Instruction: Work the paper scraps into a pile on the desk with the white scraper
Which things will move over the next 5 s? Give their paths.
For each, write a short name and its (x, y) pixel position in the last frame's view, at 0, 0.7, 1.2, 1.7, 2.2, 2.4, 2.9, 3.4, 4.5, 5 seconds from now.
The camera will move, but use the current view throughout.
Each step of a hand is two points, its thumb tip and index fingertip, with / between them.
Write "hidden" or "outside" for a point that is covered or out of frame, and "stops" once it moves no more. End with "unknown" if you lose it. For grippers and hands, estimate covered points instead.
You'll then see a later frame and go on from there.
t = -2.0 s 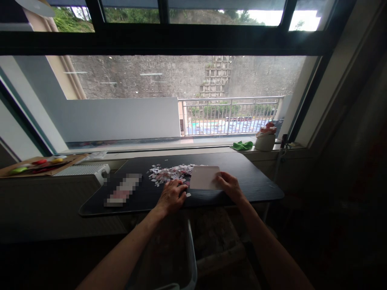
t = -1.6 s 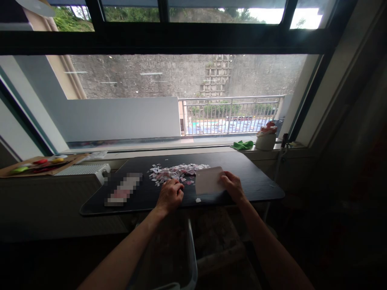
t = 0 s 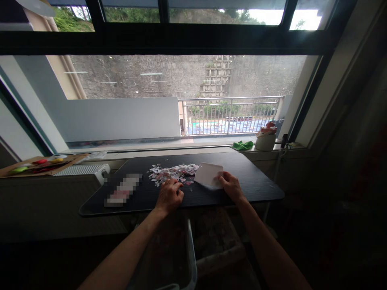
white plastic scraper: (209, 176) (204, 179) (204, 181) (194, 181) (190, 184) (192, 181) (193, 190) (189, 192) stops
left hand: (179, 191)/(183, 187) (180, 191)/(185, 188) (178, 190)/(182, 189) (165, 189)/(169, 190) (160, 187)/(165, 186) stops
right hand: (218, 176)/(216, 174) (215, 178)/(213, 176) (215, 180)/(212, 177) (205, 179)/(203, 177) (200, 182)/(199, 179) (202, 181)/(200, 178) (204, 189)/(203, 186) (200, 191)/(199, 188) stops

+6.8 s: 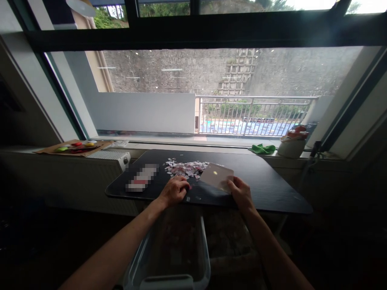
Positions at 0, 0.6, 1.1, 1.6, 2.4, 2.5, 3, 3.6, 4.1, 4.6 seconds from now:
white plastic scraper: (216, 178) (214, 183) (192, 183) (200, 184) (211, 189) (211, 186) (214, 185) (207, 190) (215, 180) (213, 180)
left hand: (185, 188)/(190, 189) (178, 179)/(182, 180) (168, 178)/(174, 177) (169, 179)/(175, 178) (170, 179)/(175, 178) (170, 179)/(175, 179) (170, 179)/(175, 179) (171, 179)/(175, 179) (180, 184)/(187, 184) (180, 202)/(184, 206)
right hand: (226, 179)/(225, 177) (226, 182)/(223, 179) (203, 181)/(201, 178) (212, 182)/(209, 179) (226, 188)/(222, 184) (225, 186)/(221, 182) (227, 185)/(223, 181) (220, 188)/(216, 184) (228, 180)/(225, 177) (225, 180)/(222, 177)

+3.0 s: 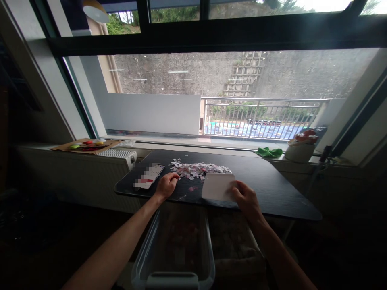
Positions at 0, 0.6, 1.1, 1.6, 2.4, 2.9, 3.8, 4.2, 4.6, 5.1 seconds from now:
white plastic scraper: (219, 187) (212, 191) (220, 182) (218, 182) (219, 175) (214, 181) (215, 185) stops
fabric-lined basket: (235, 243) (235, 243) (235, 243) (235, 243) (235, 243) (235, 243) (241, 255) (242, 258) (240, 253) (240, 253)
left hand: (175, 179)/(180, 179) (176, 179)/(180, 179) (186, 184)/(193, 184) (185, 202)/(189, 206) (177, 181)/(182, 181) (178, 185)/(183, 184) stops
right hand: (232, 188)/(228, 183) (225, 190)/(221, 186) (233, 183)/(230, 180) (230, 182)/(227, 179) (229, 176)/(227, 174) (226, 181)/(226, 177) (262, 249)/(255, 249) (256, 249)/(255, 256) (237, 192)/(239, 187) (218, 192)/(221, 174)

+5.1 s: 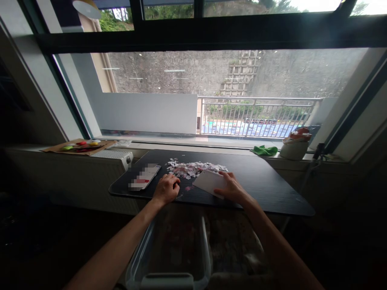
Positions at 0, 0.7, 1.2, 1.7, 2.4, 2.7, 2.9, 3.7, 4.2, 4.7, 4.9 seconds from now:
white plastic scraper: (209, 182) (207, 182) (207, 184) (206, 185) (204, 188) (205, 185) (204, 187) (202, 188) (205, 184) (211, 178) (206, 184)
right hand: (215, 190)/(218, 172) (217, 175)/(215, 172) (216, 176)/(214, 173) (214, 175)/(212, 174) (212, 177)/(210, 176) (214, 176)/(212, 175) (213, 177)/(211, 176) (211, 178)/(209, 177) (215, 176)/(214, 171) (223, 172)/(221, 172) (218, 175)/(216, 174)

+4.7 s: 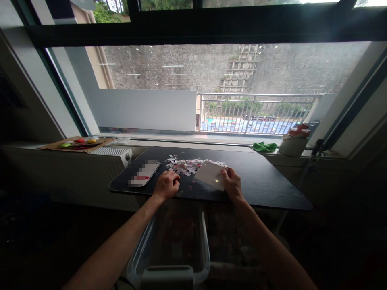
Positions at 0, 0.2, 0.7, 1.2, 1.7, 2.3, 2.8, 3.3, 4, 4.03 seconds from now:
white plastic scraper: (211, 175) (206, 181) (204, 183) (203, 185) (223, 163) (232, 168) (226, 170) (225, 170) (220, 171) (220, 171)
right hand: (223, 169)/(221, 169) (217, 172)/(215, 171) (213, 174)/(211, 174) (213, 175)/(210, 174) (234, 165)/(233, 163) (240, 169)/(239, 168) (236, 172)/(234, 170) (234, 172)/(233, 170) (232, 174)/(230, 171) (232, 174)/(230, 171)

